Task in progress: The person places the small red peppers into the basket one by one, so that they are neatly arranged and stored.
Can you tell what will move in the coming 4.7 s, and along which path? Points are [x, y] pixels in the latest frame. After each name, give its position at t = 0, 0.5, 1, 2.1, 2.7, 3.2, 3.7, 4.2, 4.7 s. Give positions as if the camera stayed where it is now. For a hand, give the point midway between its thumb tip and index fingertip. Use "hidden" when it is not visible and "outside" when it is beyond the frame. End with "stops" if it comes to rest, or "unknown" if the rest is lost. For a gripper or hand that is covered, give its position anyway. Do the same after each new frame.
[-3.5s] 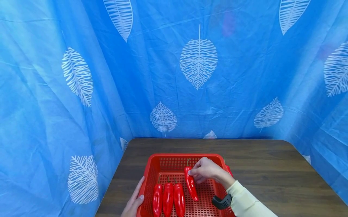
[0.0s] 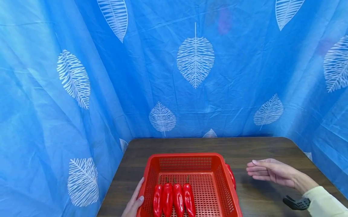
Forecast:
plump red pepper: [231, 176] [231, 176] [231, 175] [232, 177] [238, 173] [240, 163] [224, 167] [202, 173] [186, 186]
right hand: [253, 165] [243, 168] [235, 171] [233, 174] [243, 170] [250, 160] [233, 162] [210, 163] [197, 177]

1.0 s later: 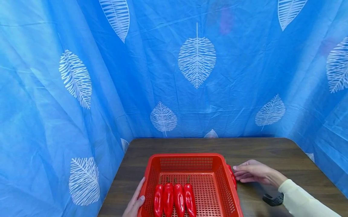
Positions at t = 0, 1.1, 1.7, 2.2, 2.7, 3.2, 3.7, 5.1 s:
plump red pepper: [232, 176] [233, 177] [240, 174] [243, 164] [226, 168] [204, 173] [189, 185] [193, 204]
right hand: [236, 171] [234, 174] [244, 171] [252, 161] [234, 162] [211, 164] [198, 178] [201, 194]

